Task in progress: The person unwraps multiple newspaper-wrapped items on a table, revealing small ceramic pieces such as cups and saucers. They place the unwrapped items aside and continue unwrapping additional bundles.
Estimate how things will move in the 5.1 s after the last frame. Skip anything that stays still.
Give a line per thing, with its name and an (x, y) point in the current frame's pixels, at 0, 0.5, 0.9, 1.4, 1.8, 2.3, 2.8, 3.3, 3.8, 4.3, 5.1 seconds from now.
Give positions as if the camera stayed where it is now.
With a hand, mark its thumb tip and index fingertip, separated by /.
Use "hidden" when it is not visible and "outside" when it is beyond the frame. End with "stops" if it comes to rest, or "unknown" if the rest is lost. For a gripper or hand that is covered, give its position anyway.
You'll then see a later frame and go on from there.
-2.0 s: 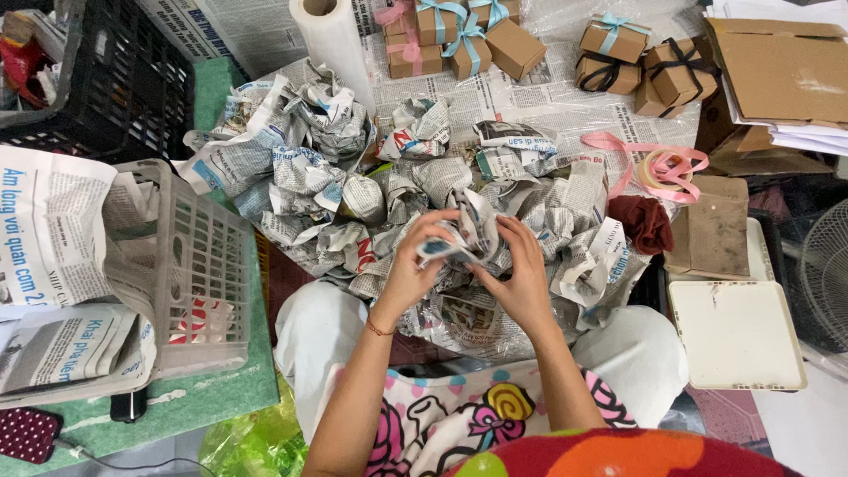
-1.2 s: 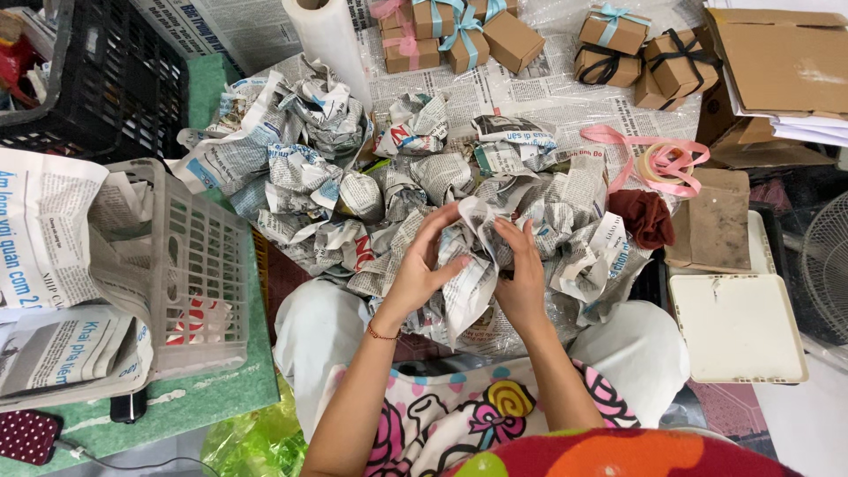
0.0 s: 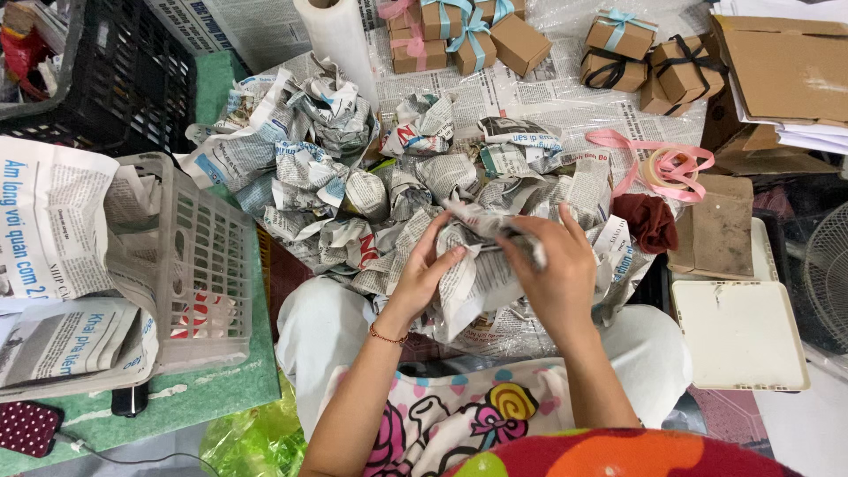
newspaper sheet with light blue headline band: (477, 258) (481, 253) (481, 254) (487, 238) (485, 177) (461, 187) (522, 207) (545, 240) (568, 233) (592, 236) (568, 247)
small blue square ceramic piece: hidden hidden hidden (521, 244) (632, 123) (587, 138) (603, 132) stops
left hand: (462, 250)/(454, 209) (454, 247)/(454, 205) (453, 242)/(458, 216) (455, 204)/(465, 199) (433, 139)/(441, 132) (409, 160)/(411, 151) (464, 183)/(477, 176) (520, 256)/(502, 180) (517, 224)/(504, 154) (487, 251)/(527, 232) (505, 220)/(510, 192)
right hand: (500, 240)/(513, 220) (510, 240)/(517, 236) (494, 258)/(498, 240) (522, 275)/(528, 265) (625, 145)/(633, 138) (579, 153)/(585, 147) (547, 217)/(569, 157) (587, 212)/(601, 182) (618, 192)/(620, 185) (656, 190)/(657, 183) (606, 208)/(617, 185)

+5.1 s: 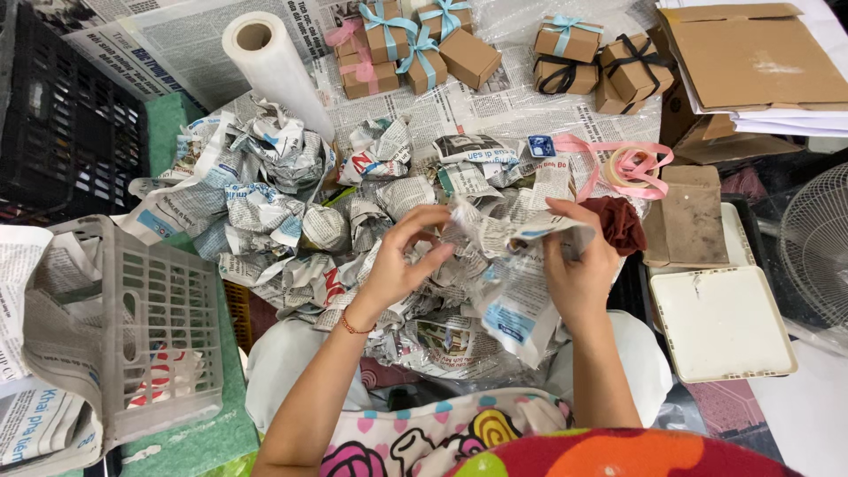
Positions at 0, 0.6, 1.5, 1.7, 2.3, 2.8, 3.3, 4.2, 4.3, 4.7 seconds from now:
newspaper sheet with light blue headline band: (517, 272) (491, 267) (486, 271) (492, 270) (472, 249) (470, 241) (497, 235) (480, 274) (481, 288) (465, 275)
left hand: (451, 249)/(453, 220) (430, 229)/(442, 207) (423, 231)/(407, 201) (419, 235)/(427, 181) (425, 222)/(407, 186) (407, 221)/(399, 223) (383, 206)/(386, 195) (438, 267)/(451, 251) (432, 275)/(449, 254) (395, 261)/(414, 268)
right hand: (552, 226)/(557, 204) (526, 238)/(541, 195) (538, 232)/(535, 225) (540, 236)/(538, 231) (581, 224)/(555, 179) (537, 216)/(533, 221) (586, 211)/(596, 209) (500, 271)/(490, 260) (516, 279)/(496, 259) (509, 251)/(514, 265)

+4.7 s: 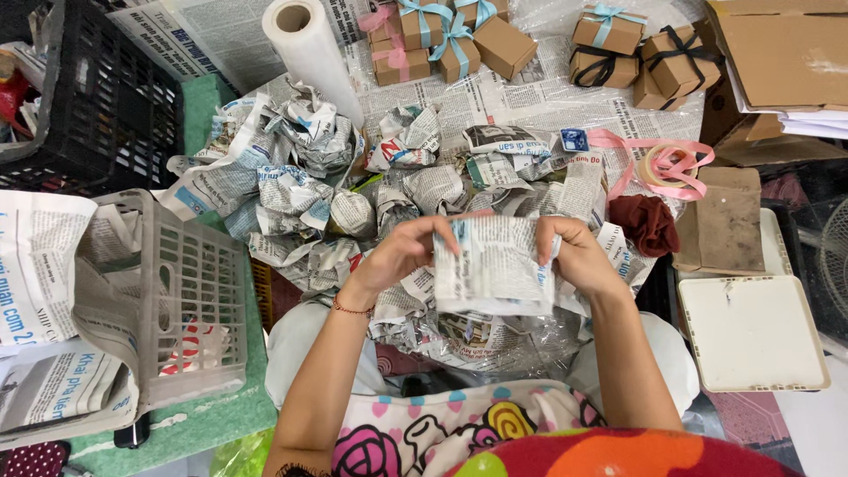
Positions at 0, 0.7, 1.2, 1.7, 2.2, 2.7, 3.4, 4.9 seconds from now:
newspaper sheet with light blue headline band: (493, 265) (445, 200) (411, 213) (391, 195) (367, 200) (466, 213) (387, 170) (504, 195)
left hand: (425, 247)/(445, 255) (407, 205)/(390, 158) (408, 199)/(382, 160) (403, 217)/(396, 179) (382, 223)/(366, 171) (460, 229)/(457, 183) (383, 192)/(363, 152) (465, 231)/(448, 180)
right hand: (538, 244)/(543, 259) (500, 224)/(506, 197) (434, 250)/(431, 219) (429, 207)/(420, 181) (427, 218)/(416, 184) (511, 233)/(514, 206) (541, 210)/(539, 195) (510, 222)/(512, 192)

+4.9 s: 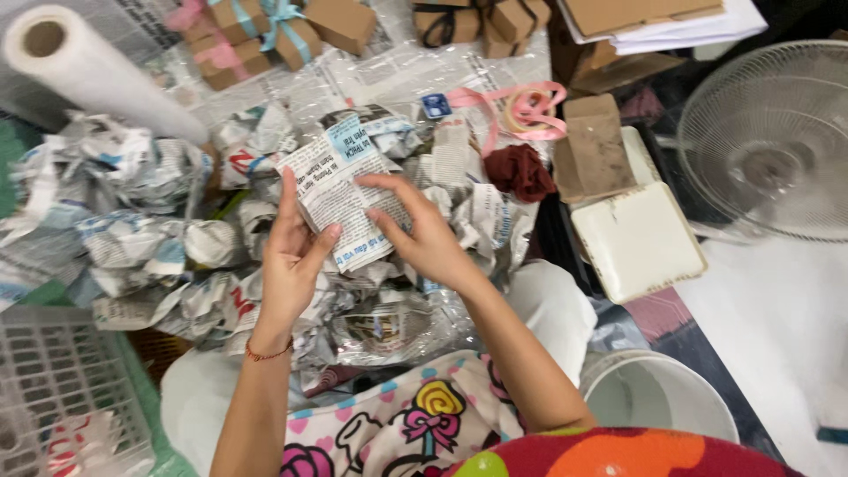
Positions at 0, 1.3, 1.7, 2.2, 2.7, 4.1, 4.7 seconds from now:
newspaper sheet with light blue headline band: (347, 192) (198, 189) (227, 180) (322, 79) (259, 63) stops
newspaper sheet with dark photo and blue lettering: (378, 123) (356, 120) (372, 102) (448, 62) (367, 138) (339, 201) (296, 160)
white saucer with colorful specks: hidden hidden hidden hidden hidden (378, 182) (495, 87)
left hand: (329, 236)/(293, 186) (253, 210)/(229, 179) (263, 200)/(247, 167) (326, 95)/(313, 62) (325, 155)/(328, 137) (280, 187)/(304, 191) (249, 177)/(248, 160)
right hand: (371, 216)/(364, 183) (364, 135)/(361, 99) (389, 107)/(378, 89) (461, 97)/(473, 61) (403, 128)/(391, 118) (400, 159)/(406, 169) (506, 99)/(517, 94)

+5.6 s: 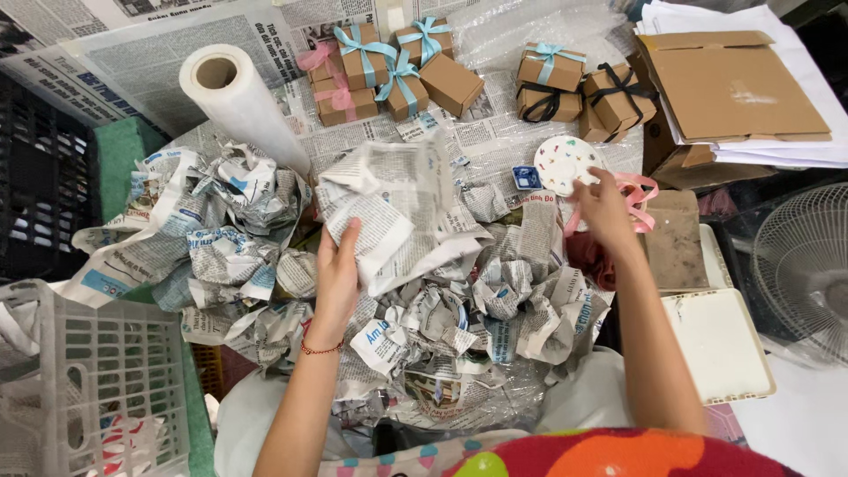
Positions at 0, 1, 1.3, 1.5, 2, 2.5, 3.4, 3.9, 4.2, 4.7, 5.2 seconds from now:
newspaper sheet with dark photo and blue lettering: (400, 212) (459, 230) (430, 245) (463, 296) (469, 322) (491, 271) (488, 299) (476, 279) (476, 299) (468, 305) (483, 370)
left hand: (354, 224)/(355, 205) (400, 251)/(375, 205) (338, 230)/(339, 208) (367, 239)/(369, 221) (354, 240)/(381, 237) (414, 255)/(427, 236) (418, 257)/(415, 222) (391, 247)/(407, 241) (393, 255)/(396, 242) (387, 249)/(387, 215) (453, 332)/(463, 258)
right hand: (575, 182)/(587, 166) (492, 273)/(486, 257) (475, 284)/(569, 223) (521, 361)/(575, 223) (547, 262)/(543, 256) (554, 276)/(561, 241) (576, 270)/(566, 216) (546, 262)/(558, 233) (549, 263)/(554, 246) (540, 270)/(560, 249) (533, 287)/(534, 256)

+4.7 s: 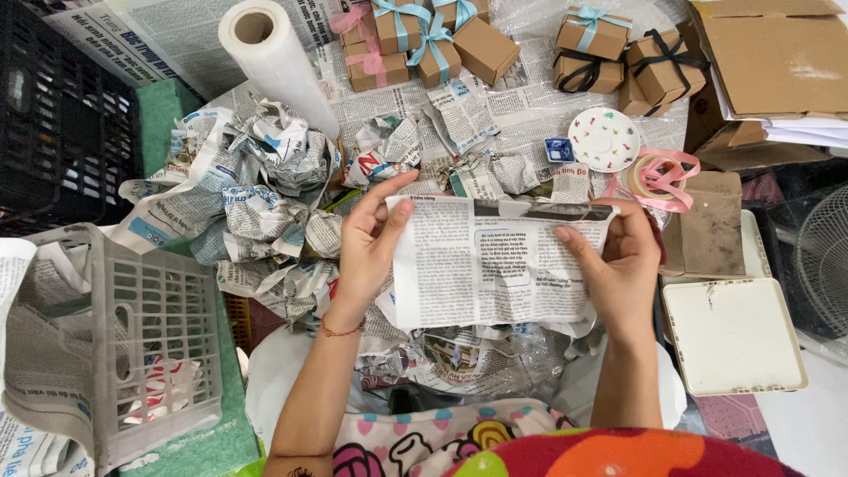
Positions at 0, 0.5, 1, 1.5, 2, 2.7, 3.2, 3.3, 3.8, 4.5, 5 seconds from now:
newspaper sheet with dark photo and blue lettering: (493, 261) (505, 323) (531, 251) (514, 272) (458, 193) (480, 108) (456, 109) (458, 108) stops
crumpled newspaper bundle: hidden hidden hidden hidden (459, 282) (459, 282) (459, 282) (459, 282) (459, 282) (468, 290) (481, 234)
left hand: (415, 206)/(416, 174) (476, 289)/(489, 218) (457, 240)/(462, 209) (461, 242)/(465, 222) (406, 202)/(410, 168) (386, 204)/(335, 131) (371, 188)/(349, 139) (393, 194)/(388, 154) (407, 211)/(415, 184) (439, 266)/(460, 237) (448, 260)/(453, 208)
right hand: (565, 235)/(587, 215) (558, 252)/(559, 222) (546, 252)/(538, 237) (558, 272)/(558, 278) (560, 189)/(550, 169) (509, 107)/(507, 101) (464, 137)/(459, 132) (469, 136)/(458, 129) (500, 192)/(496, 164) (487, 330)/(484, 295) (477, 274)/(497, 256)

